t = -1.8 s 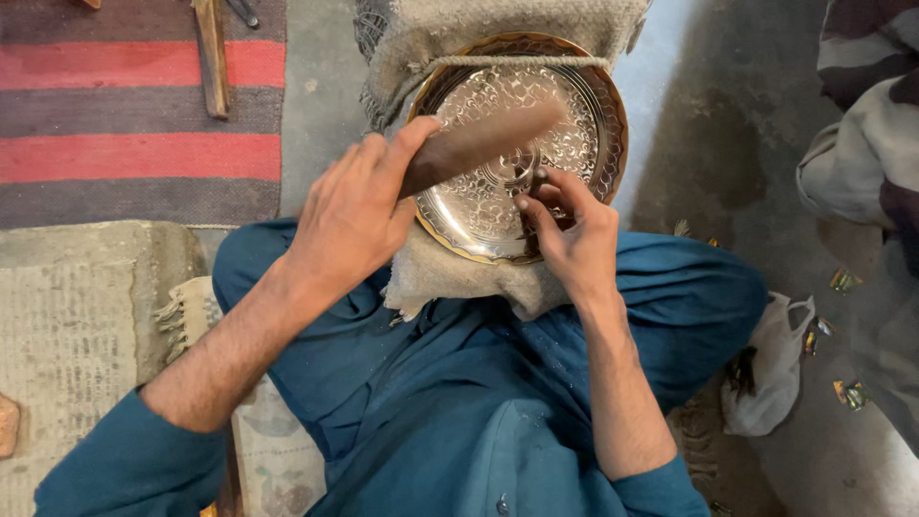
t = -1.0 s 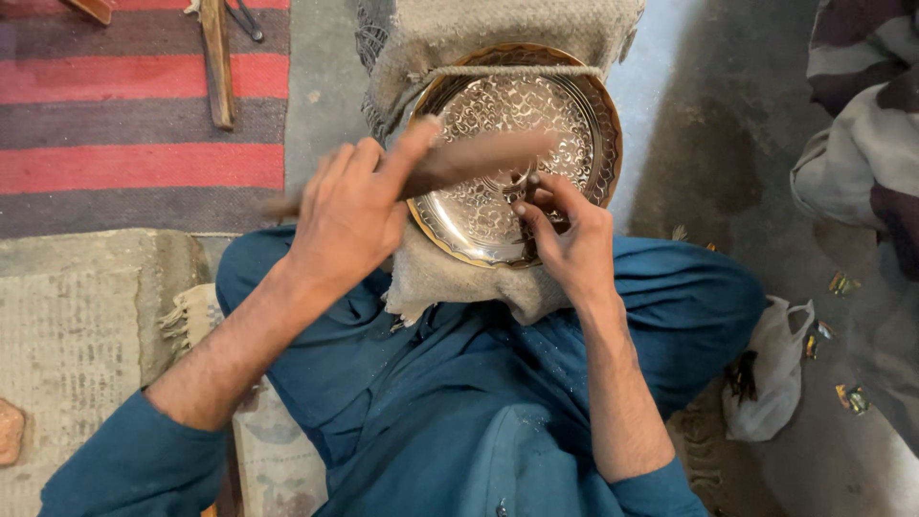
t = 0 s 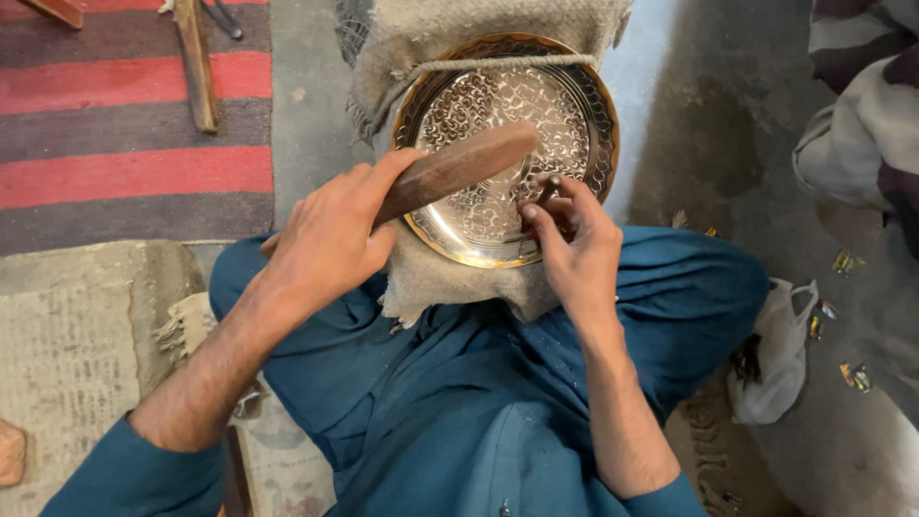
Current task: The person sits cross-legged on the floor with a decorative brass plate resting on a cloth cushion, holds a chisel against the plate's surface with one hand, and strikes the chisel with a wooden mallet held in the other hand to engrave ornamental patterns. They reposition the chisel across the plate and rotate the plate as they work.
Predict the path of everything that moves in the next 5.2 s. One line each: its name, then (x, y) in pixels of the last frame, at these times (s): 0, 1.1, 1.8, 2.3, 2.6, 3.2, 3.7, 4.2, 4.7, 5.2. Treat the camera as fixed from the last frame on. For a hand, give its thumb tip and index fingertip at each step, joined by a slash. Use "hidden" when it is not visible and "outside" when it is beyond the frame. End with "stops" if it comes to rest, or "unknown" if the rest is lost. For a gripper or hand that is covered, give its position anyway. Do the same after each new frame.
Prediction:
wooden mallet stick: (414, 187) (387, 139) (402, 156) (458, 146) (393, 151) (392, 143) (404, 160) (344, 288) (377, 247) (389, 223)
small metal chisel: (543, 198) (546, 197) (540, 205) (540, 198) (539, 202) (533, 201) (577, 193) (519, 193) (511, 192) (510, 185)
left hand: (387, 223)/(413, 151) (387, 158)/(442, 104) (415, 166)/(470, 116) (414, 193)/(456, 110) (398, 157)/(456, 109) (396, 150)/(460, 103) (372, 207)/(397, 138) (374, 309)/(356, 267) (379, 274)/(368, 216) (381, 246)/(389, 167)
right hand: (532, 209)/(541, 180) (529, 207)/(545, 187) (526, 208)/(541, 192) (526, 207)/(545, 183) (526, 209)/(546, 186) (526, 211)/(542, 184) (564, 198)/(575, 178) (516, 212)/(518, 177) (507, 209)/(512, 174) (506, 207)/(510, 170)

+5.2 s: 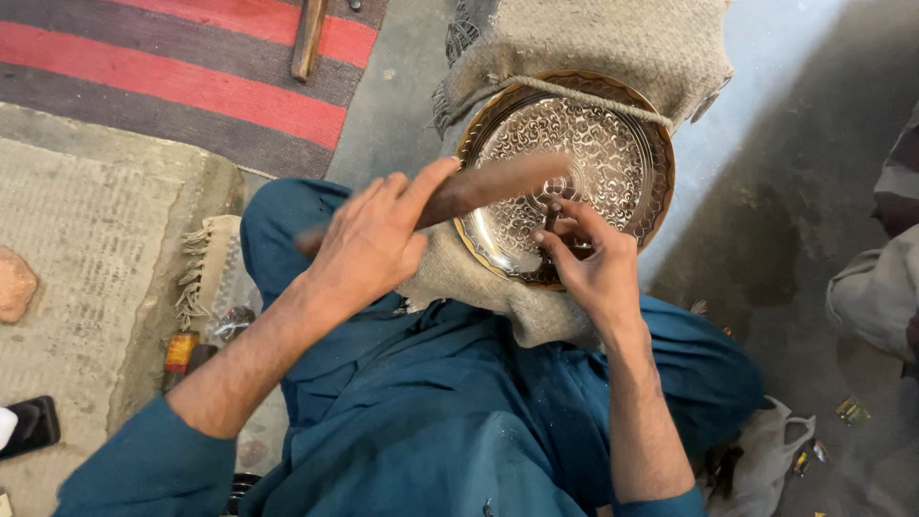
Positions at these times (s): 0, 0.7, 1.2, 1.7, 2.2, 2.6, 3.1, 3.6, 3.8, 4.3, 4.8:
wooden mallet stick: (438, 203) (425, 203) (426, 193) (435, 181) (451, 174) (437, 181) (345, 341) (363, 358) stops
small metal chisel: (550, 220) (549, 225) (549, 222) (548, 224) (551, 221) (547, 222) (674, 283) (549, 319) (502, 332) (611, 329) (584, 313)
left hand: (414, 232)/(448, 162) (412, 212)/(449, 160) (411, 214)/(445, 160) (399, 209)/(450, 158) (420, 220)/(449, 144) (407, 209)/(454, 155) (338, 374)/(369, 341) (375, 279)/(382, 261) (420, 233)/(422, 211) (475, 261)/(458, 219) (477, 243)/(461, 203)
right hand: (540, 238)/(554, 206) (540, 240)/(552, 211) (540, 241)/(553, 209) (541, 243)/(555, 209) (541, 238)/(554, 204) (537, 239)/(550, 206) (666, 275)/(665, 273) (535, 332)/(549, 270) (515, 351)/(510, 327) (607, 332)/(600, 328) (579, 313)/(582, 304)

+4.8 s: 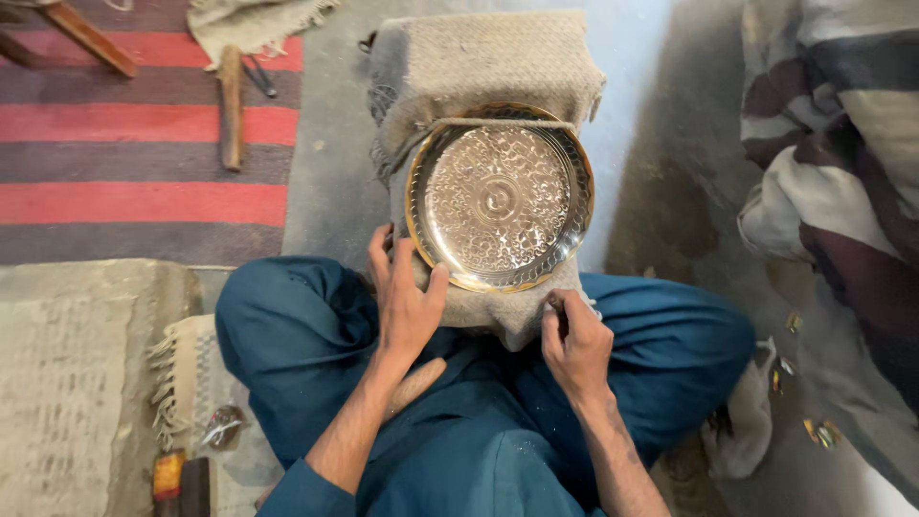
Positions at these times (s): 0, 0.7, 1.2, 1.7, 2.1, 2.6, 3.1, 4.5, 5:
wooden mallet stick: (388, 406) (388, 406) (388, 406) (388, 406) (393, 414) (325, 411) (402, 237) (419, 199) (391, 213)
small metal chisel: (556, 304) (568, 300) (631, 272) (621, 217) (544, 207) (496, 205) stops
left hand: (443, 271)/(418, 238) (436, 274)/(411, 242) (467, 296)/(440, 261) (472, 296)/(442, 263) (399, 434)/(388, 396) (342, 434)/(329, 388) (386, 274)/(396, 195) (380, 237)/(398, 154) (359, 226)/(398, 162)
right hand: (551, 306)/(552, 297) (566, 303)/(559, 303) (620, 265)/(615, 286) (611, 230)/(607, 215) (542, 213)/(542, 194) (498, 220)/(494, 192) (496, 219)/(493, 190) stops

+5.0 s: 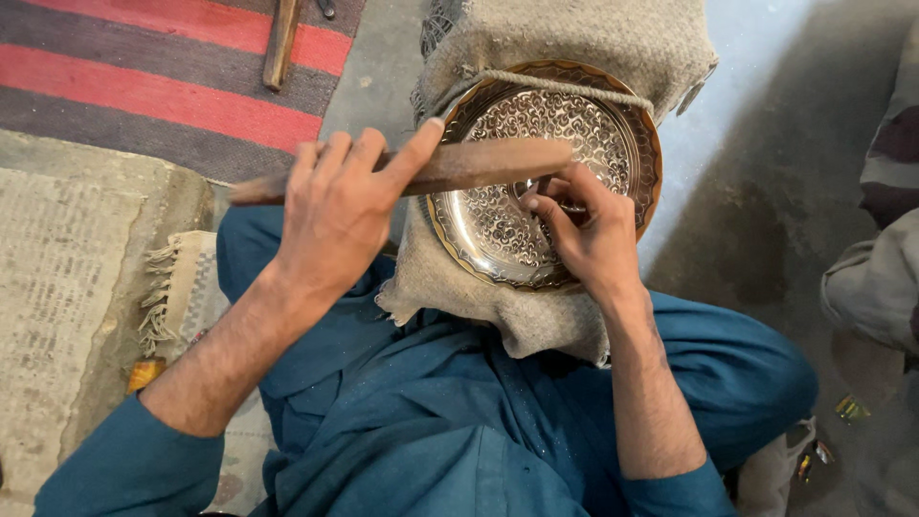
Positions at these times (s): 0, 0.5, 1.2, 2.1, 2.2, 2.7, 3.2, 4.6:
wooden mallet stick: (405, 172) (424, 168) (384, 171) (417, 350) (417, 350) (417, 350) (414, 368) (425, 121)
small metal chisel: (538, 188) (539, 184) (537, 184) (740, 161) (741, 165) (742, 169) (565, 226) (545, 232)
left hand: (379, 180)/(434, 116) (398, 206)/(430, 114) (368, 167)/(425, 115) (418, 243)/(408, 234) (449, 230)/(427, 218) (463, 121)/(458, 106) (433, 383)/(422, 344) (440, 133)/(505, 113)
right hand: (533, 202)/(544, 173) (536, 204)/(543, 174) (531, 200)/(539, 167) (729, 151)/(759, 146) (727, 155)/(754, 149) (730, 163)/(773, 149) (550, 243)/(567, 217) (535, 239)/(559, 226)

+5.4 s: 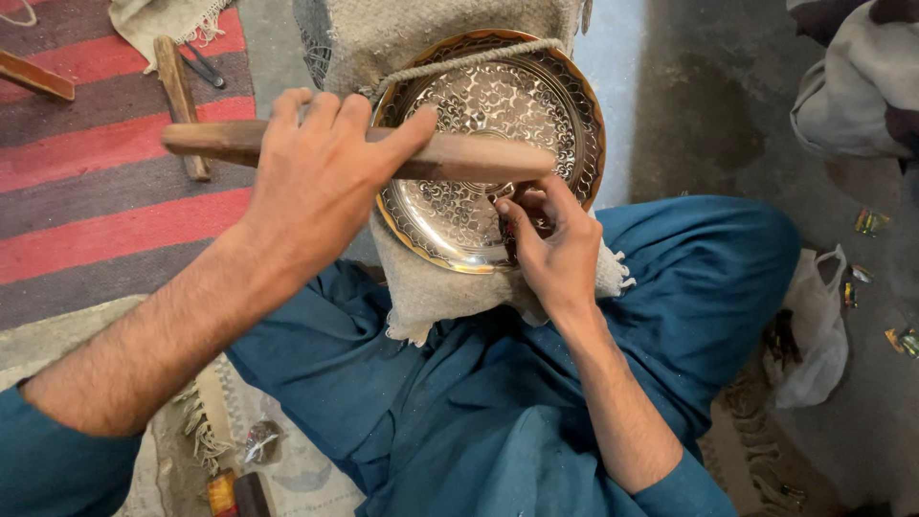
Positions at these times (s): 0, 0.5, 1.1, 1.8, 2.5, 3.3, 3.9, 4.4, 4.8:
wooden mallet stick: (362, 151) (405, 142) (411, 125) (368, 135) (389, 161) (370, 151) (386, 146) (360, 156) (371, 153)
small metal chisel: (513, 195) (516, 191) (514, 189) (529, 183) (513, 181) stops
left hand: (371, 151)/(429, 103) (373, 180)/(415, 99) (378, 171)/(412, 86) (349, 152)/(394, 88) (370, 200)/(397, 117) (345, 185)/(376, 105) (360, 175)/(408, 90) (354, 157)/(407, 97) (351, 156)/(409, 92)
right hand: (506, 203)/(520, 173) (505, 204)/(522, 176) (505, 204)/(523, 175) (513, 195)/(524, 174) (508, 195)/(519, 163) (506, 189)/(518, 160) (501, 188)/(515, 159) (504, 188)/(515, 156) (502, 188)/(512, 164)

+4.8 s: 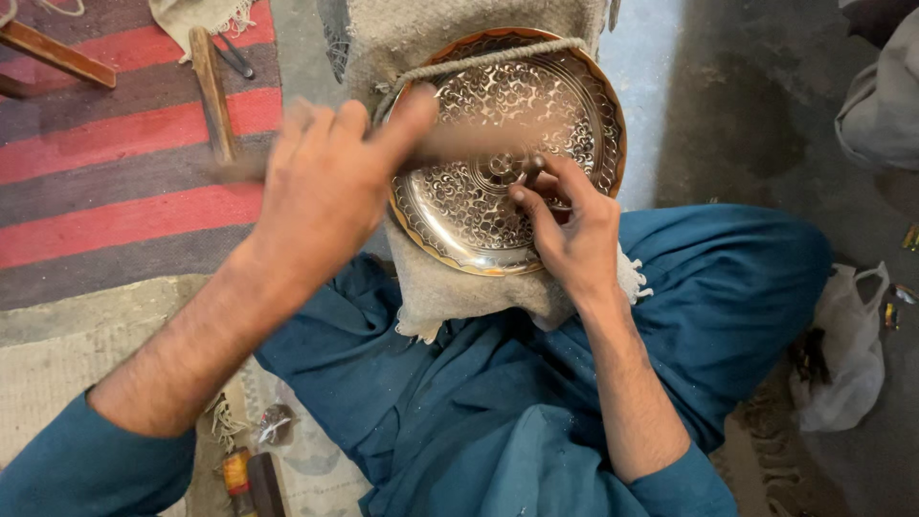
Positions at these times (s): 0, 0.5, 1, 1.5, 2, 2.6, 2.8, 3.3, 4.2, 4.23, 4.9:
wooden mallet stick: (385, 151) (364, 140) (349, 157) (381, 184) (356, 174) (385, 157) (354, 173) (399, 150) (356, 172) (355, 168) (381, 158)
small metal chisel: (530, 175) (528, 177) (535, 175) (518, 171) (517, 175) (520, 166) (520, 169) (521, 165) (518, 168) (517, 167) (536, 151)
left hand: (367, 152)/(426, 90) (362, 137)/(422, 78) (351, 160)/(397, 105) (365, 239)/(369, 153) (345, 176)/(390, 118) (360, 198)/(379, 119) (348, 175)/(392, 112) (371, 197)/(386, 110) (342, 178)/(389, 113) (347, 182)/(387, 108) (358, 209)/(363, 127)
right hand: (518, 189)/(531, 164) (519, 191)/(529, 160) (521, 190)/(529, 160) (515, 187)/(518, 153) (512, 190)/(513, 157) (513, 180)/(523, 149) (512, 181)/(521, 148) (513, 180)/(522, 146) (516, 182)/(520, 150) (516, 182)/(519, 149) (524, 169)/(528, 141)

